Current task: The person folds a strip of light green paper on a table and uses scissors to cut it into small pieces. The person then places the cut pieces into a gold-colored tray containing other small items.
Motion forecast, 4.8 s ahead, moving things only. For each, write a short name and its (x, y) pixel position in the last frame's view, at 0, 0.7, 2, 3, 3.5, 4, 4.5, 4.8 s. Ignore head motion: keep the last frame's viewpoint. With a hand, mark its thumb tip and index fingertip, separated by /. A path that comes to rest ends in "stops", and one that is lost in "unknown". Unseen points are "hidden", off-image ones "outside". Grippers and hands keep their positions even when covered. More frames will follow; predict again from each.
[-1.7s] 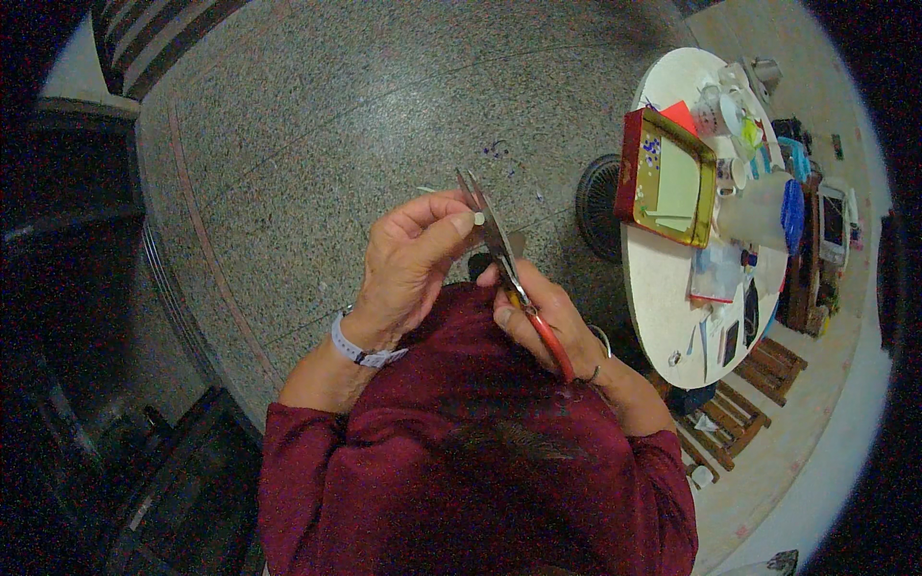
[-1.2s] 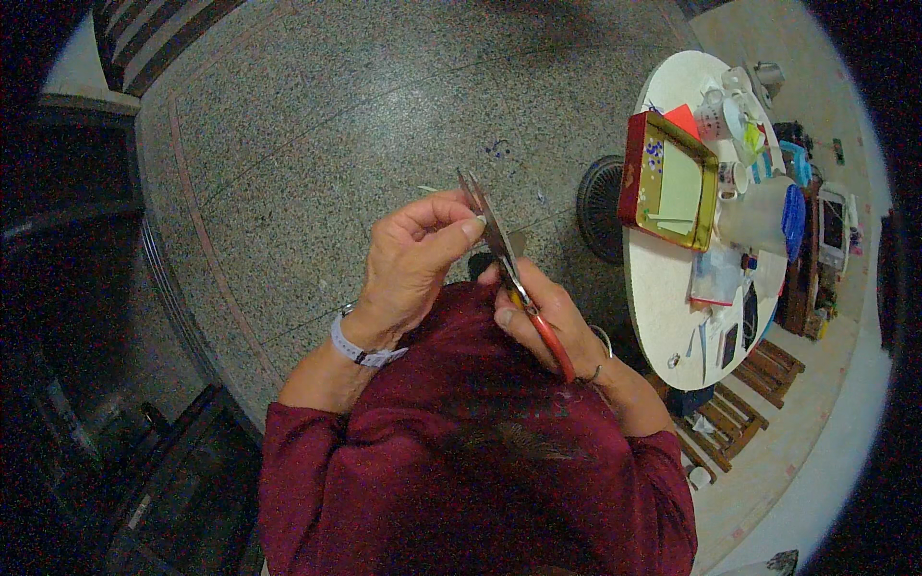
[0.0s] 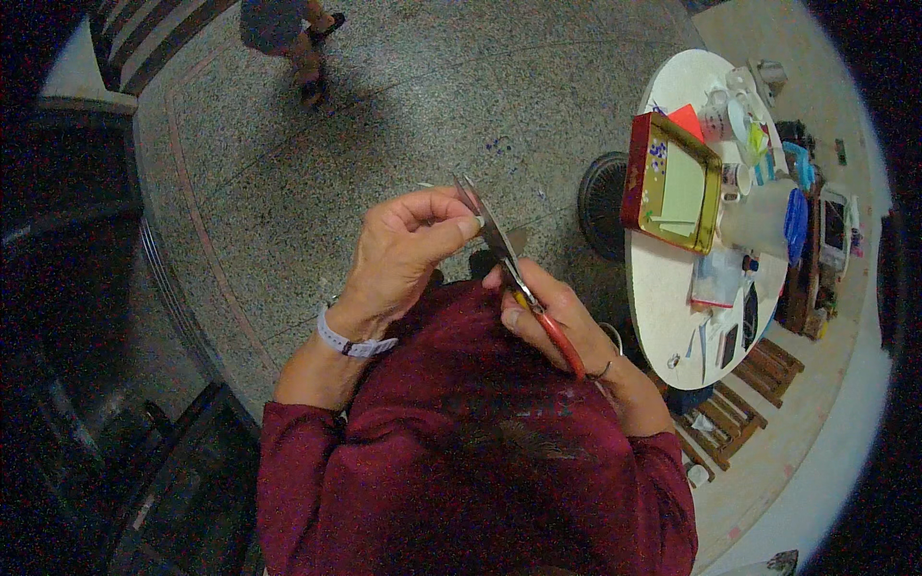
scissors with red and yellow handles: (517, 279) (522, 275) (535, 265) (520, 261) (582, 183) (604, 136) (645, 109) (644, 102)
small folded light green paper strip: (478, 220) (485, 215) (499, 201) (483, 197) (493, 188) (543, 152) (617, 125) (619, 98)
left hand: (466, 221)/(467, 230) (473, 218)/(475, 224) (489, 203)/(490, 206) (475, 199)/(478, 199) (480, 191)/(483, 187) (534, 154)/(536, 152) (611, 114)/(615, 123) (613, 108)/(614, 111)
right hand: (503, 317)/(494, 286) (506, 312)/(500, 282) (524, 302)/(515, 273) (514, 301)/(505, 272) (518, 219)/(542, 159) (558, 153)/(575, 119) (627, 127)/(628, 100) (635, 110)/(637, 93)

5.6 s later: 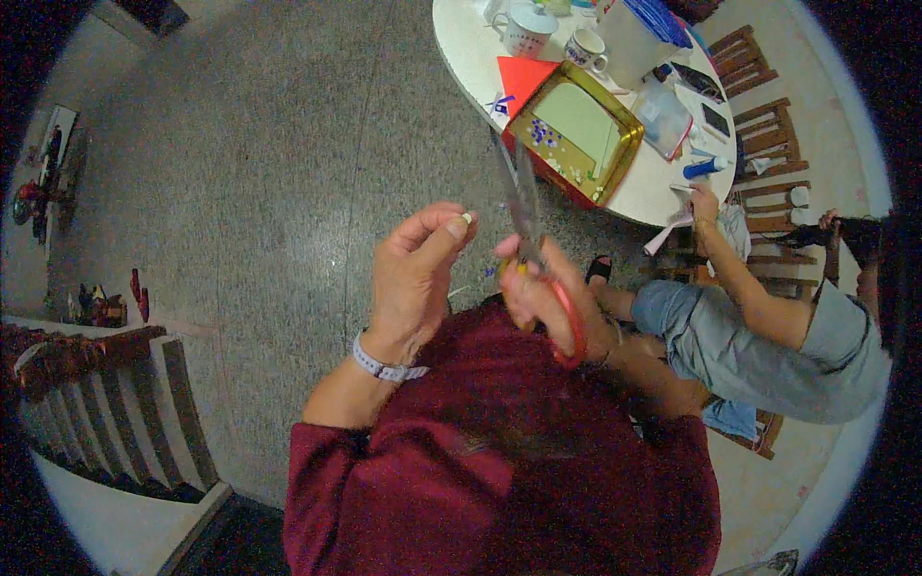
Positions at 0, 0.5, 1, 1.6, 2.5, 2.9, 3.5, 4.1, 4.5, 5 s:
scissors with red and yellow handles: (532, 253) (507, 293) (508, 298) (509, 303) (521, 283) (646, 288) (674, 263) (672, 251) (674, 240) (663, 201)
gold tin tray with red sides: (575, 134) (575, 134) (575, 134) (575, 134) (575, 134) (575, 134) (575, 134) (575, 134) (575, 134) (580, 156)
small folded light green paper strip: (467, 217) (476, 213) (475, 227) (475, 234) (470, 212) (527, 184) hidden hidden hidden hidden
left hand: (454, 224)/(459, 218) (460, 223)/(465, 212) (459, 235)/(462, 224) (465, 242)/(463, 230) (458, 215)/(462, 211) (520, 183)/(520, 184) (531, 152)/(529, 156) (518, 175)/(489, 179) (529, 183)/(525, 175) (532, 215)/(520, 196)
right hand: (509, 287)/(504, 259) (483, 322)/(481, 288) (488, 329)/(488, 297) (495, 330)/(491, 306) (505, 312)/(502, 291) (628, 304)/(638, 285) (664, 279)/(665, 265) (662, 265)/(663, 256) (665, 257)/(663, 242) (652, 226)/(654, 202)

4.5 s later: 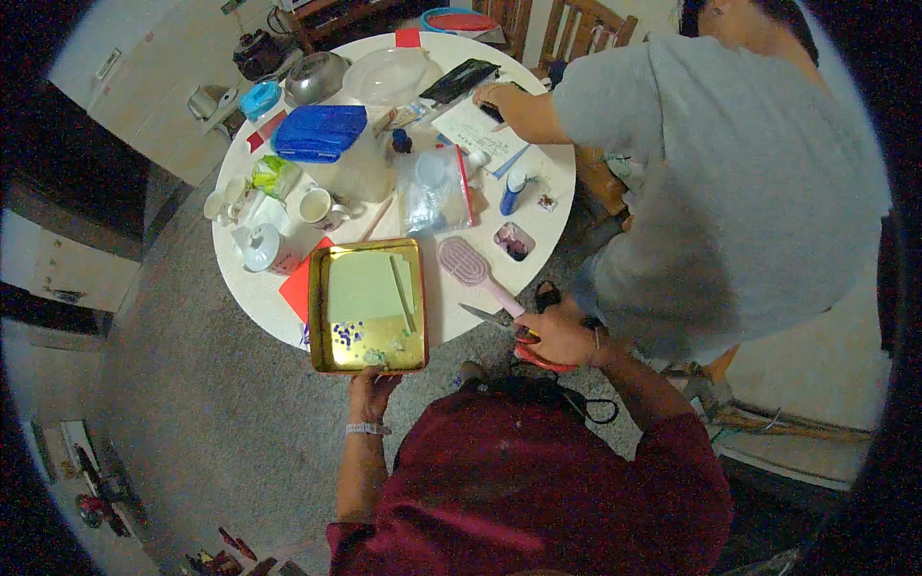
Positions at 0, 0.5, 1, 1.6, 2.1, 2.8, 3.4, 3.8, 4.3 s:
scissors with red and yellow handles: (514, 330) (439, 346) (325, 410) (247, 492) outside stops
gold tin tray with red sides: (369, 307) (375, 341) (347, 396) (262, 488) (273, 527) (231, 575) (239, 575) (254, 569) (252, 567)
left hand: (378, 369)/(376, 357) (388, 405)/(378, 387) (373, 448)/(361, 428) (314, 519)/(306, 506) (327, 538)/(321, 528) (282, 563)/(284, 566) (282, 562)/(286, 561) (298, 556)/(304, 556) (304, 553)/(306, 557)
right hand: (524, 343)/(515, 327) (460, 367)/(450, 336) (361, 392)/(347, 374) (278, 469)/(279, 463) (235, 494)/(221, 492) (226, 343)/(230, 342) (355, 217)/(356, 210) (256, 268)/(255, 263) (293, 279)/(294, 273)

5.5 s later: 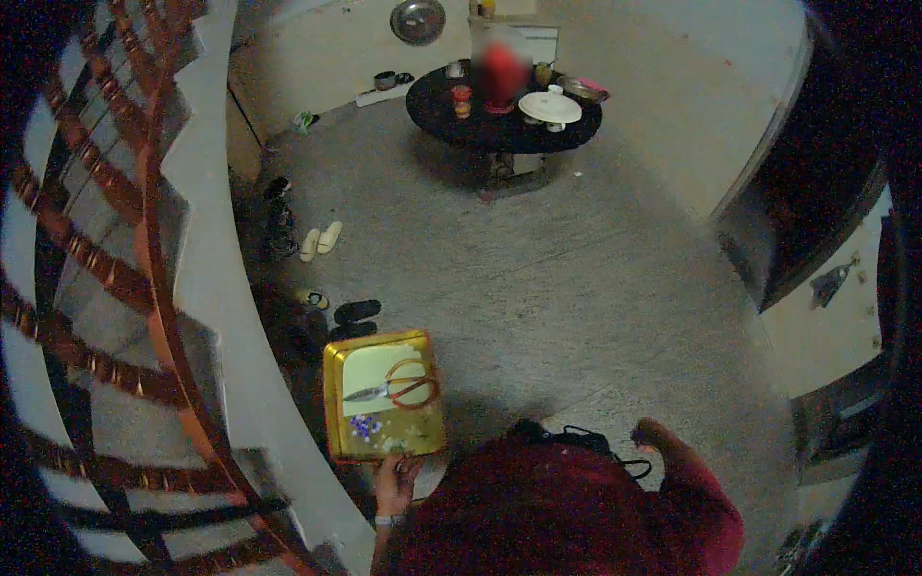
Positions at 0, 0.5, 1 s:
gold tin tray with red sides: (385, 396) (372, 401) (362, 392)
left hand: (393, 453)/(396, 465) (381, 460)/(389, 469) (372, 454)/(375, 458)
right hand: (627, 445)/(629, 444) (620, 454)/(619, 453) (613, 494)/(617, 494)

